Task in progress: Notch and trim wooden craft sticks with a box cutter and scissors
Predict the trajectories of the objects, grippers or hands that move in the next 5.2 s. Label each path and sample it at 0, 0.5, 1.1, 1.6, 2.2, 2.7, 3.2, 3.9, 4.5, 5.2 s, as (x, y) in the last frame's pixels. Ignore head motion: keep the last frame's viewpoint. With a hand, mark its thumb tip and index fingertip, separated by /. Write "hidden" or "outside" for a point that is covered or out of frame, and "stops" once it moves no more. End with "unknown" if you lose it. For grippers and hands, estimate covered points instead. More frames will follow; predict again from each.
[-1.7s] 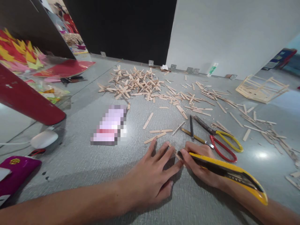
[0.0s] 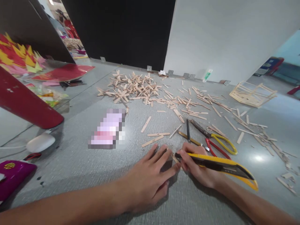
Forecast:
large yellow box cutter: (220, 166) (217, 165) (215, 164) (215, 164) (214, 165) (214, 178) (218, 174) (219, 167) (216, 165) (216, 169)
right hand: (178, 150)/(188, 167) (176, 149)/(184, 163) (176, 150)/(183, 162) (176, 149)/(183, 162) (177, 150)/(183, 162) (175, 154)/(183, 165) (177, 152)/(187, 165) (178, 150)/(186, 165) (176, 151)/(184, 164) (177, 153)/(188, 164)

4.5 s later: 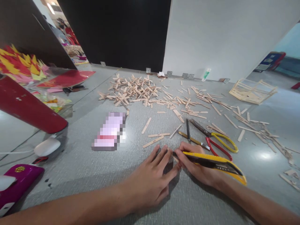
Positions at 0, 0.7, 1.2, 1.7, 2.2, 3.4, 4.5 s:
large yellow box cutter: (214, 163) (215, 167) (217, 165) (222, 195) (257, 170) hidden (266, 172)
slim gold utility knife: (193, 140) (193, 140) (193, 140) (193, 140) (193, 140) (193, 140) (205, 150)
wooden craft stick: (177, 159) (176, 160) (177, 161) (172, 151) (171, 161) (181, 157) (171, 164)
slotted wooden craft stick: (175, 131) (175, 131) (175, 131) (175, 131) (175, 131) (175, 131) (193, 137)
left hand: (170, 187)/(182, 162) (170, 181)/(181, 163) (170, 180)/(181, 163) (170, 185)/(176, 169) (163, 161)/(164, 168) (171, 158)/(166, 167) (166, 160)/(163, 168)
right hand: (175, 151)/(184, 163) (177, 152)/(188, 163) (177, 151)/(188, 165) (199, 159)/(189, 160) (269, 159)/(255, 156) (228, 146)/(222, 150) (209, 156)/(206, 163)

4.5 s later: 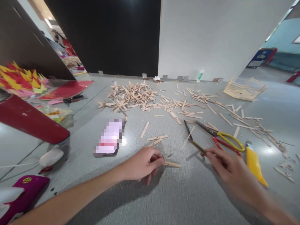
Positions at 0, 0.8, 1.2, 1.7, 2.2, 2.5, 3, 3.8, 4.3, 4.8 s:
slim gold utility knife: (201, 149) (194, 172) (200, 163) (196, 169) (195, 173) (194, 164) (195, 168) (204, 174) (204, 171) (201, 175)
wooden craft stick: (171, 164) (172, 176) (171, 177) hidden hidden hidden hidden (157, 193) stops
slotted wooden craft stick: (188, 137) (167, 147) (171, 148) (185, 162) (188, 170) (179, 161) (174, 160) (172, 168) (174, 163) (170, 163)
left hand: (165, 162)/(162, 169) (172, 159)/(166, 173) (171, 157)/(163, 173) (175, 170)/(167, 177) (176, 174)/(171, 179) (179, 175)/(176, 167) (179, 174)/(174, 168) (183, 173)/(181, 168) (179, 170)/(178, 160) (179, 167)/(174, 163)
right hand: (205, 154)/(203, 162) (191, 175)/(182, 157) (204, 162)/(191, 154) (188, 166)/(182, 166) (190, 166)/(184, 166) (193, 168)/(183, 165) (195, 169)/(188, 173) (212, 177)/(206, 177) (212, 171)/(206, 171) (213, 181)/(205, 182)

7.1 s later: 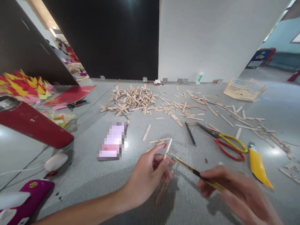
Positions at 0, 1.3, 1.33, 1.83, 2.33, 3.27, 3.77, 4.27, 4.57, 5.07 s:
slim gold utility knife: hidden (204, 152) (203, 152) (206, 150) (203, 153) (200, 170) (206, 171) (211, 172) (204, 179) (200, 177)
slotted wooden craft stick: (167, 151) (162, 153) (163, 154) (167, 157) (171, 155) (170, 152) (176, 159) (183, 170) (184, 177) (182, 180)
left hand: (173, 159)/(169, 146) (179, 158)/(174, 153) (180, 158)/(175, 153) (181, 162)/(181, 154) (179, 158)/(181, 169) (170, 157)/(172, 157) (173, 157)/(167, 165) (178, 166)/(176, 181) (189, 174)/(191, 192) (189, 175)/(186, 200)

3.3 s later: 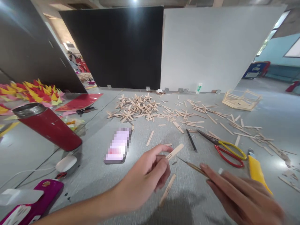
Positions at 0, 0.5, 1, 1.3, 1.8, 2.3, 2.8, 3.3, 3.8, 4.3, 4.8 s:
slim gold utility knife: (199, 170) (205, 172) (210, 173) (204, 181) (200, 180) (196, 189) (192, 189) (205, 174) (209, 174) (216, 179) (205, 196)
slotted wooden craft stick: (172, 154) (178, 159) (185, 171) (185, 179) (183, 182) (181, 180) (181, 179) (180, 185) (184, 183) (187, 178) (186, 177)
left hand: (173, 158)/(174, 158) (175, 157)/(170, 165) (180, 168)/(178, 182) (190, 174)/(192, 193) (190, 175)/(187, 201) (188, 172)/(186, 198) (191, 189)/(189, 197) (187, 176)/(175, 175) (193, 196)/(187, 177) (190, 180)/(189, 181) (198, 188)/(200, 191)

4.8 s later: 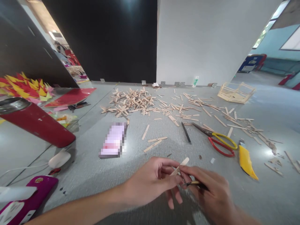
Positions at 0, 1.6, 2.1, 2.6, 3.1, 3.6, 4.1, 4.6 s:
slim gold utility knife: (197, 184) hidden hidden (184, 167) (198, 159) (194, 169) (189, 169) (189, 174)
slotted wooden craft stick: (180, 167) (174, 158) (174, 165) (177, 161) (172, 149) (169, 149) (169, 150) (168, 154)
left hand: (190, 177)/(192, 179) (168, 155)/(169, 174) (165, 164)/(166, 179) (170, 160)/(168, 178) (175, 153)/(169, 162) (178, 156)/(174, 157) (175, 154)/(173, 155) (175, 164)/(173, 158)

